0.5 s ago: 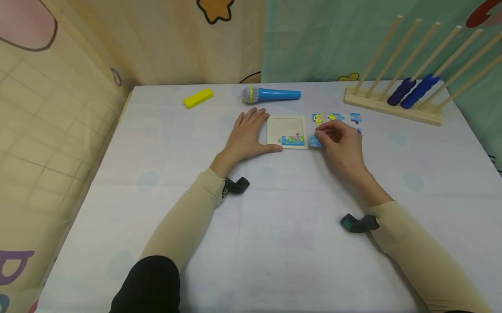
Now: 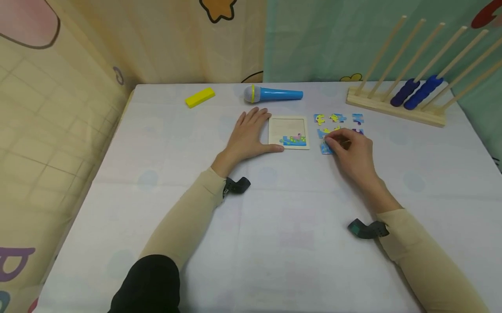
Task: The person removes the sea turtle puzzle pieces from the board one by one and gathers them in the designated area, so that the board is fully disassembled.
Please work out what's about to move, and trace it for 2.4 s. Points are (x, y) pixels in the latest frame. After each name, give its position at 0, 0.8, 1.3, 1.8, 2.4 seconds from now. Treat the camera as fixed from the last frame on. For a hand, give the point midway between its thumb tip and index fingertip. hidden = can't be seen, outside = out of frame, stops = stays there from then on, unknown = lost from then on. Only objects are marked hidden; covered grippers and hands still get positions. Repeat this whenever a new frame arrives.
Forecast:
right hand: (327, 137) (289, 131) (289, 136) stops

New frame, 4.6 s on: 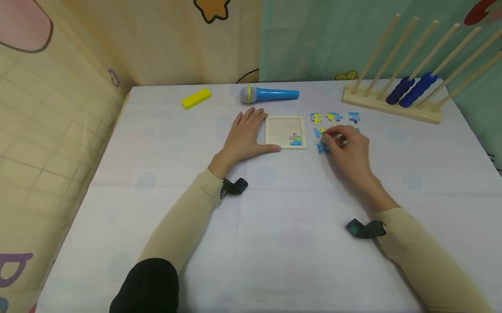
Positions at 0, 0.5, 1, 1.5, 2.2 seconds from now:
blue, green and pink corner puzzle piece: (296, 139) (296, 139) (297, 139) (296, 139) (352, 142)
right hand: (326, 134) (291, 138) (292, 137) (295, 130) (354, 131)

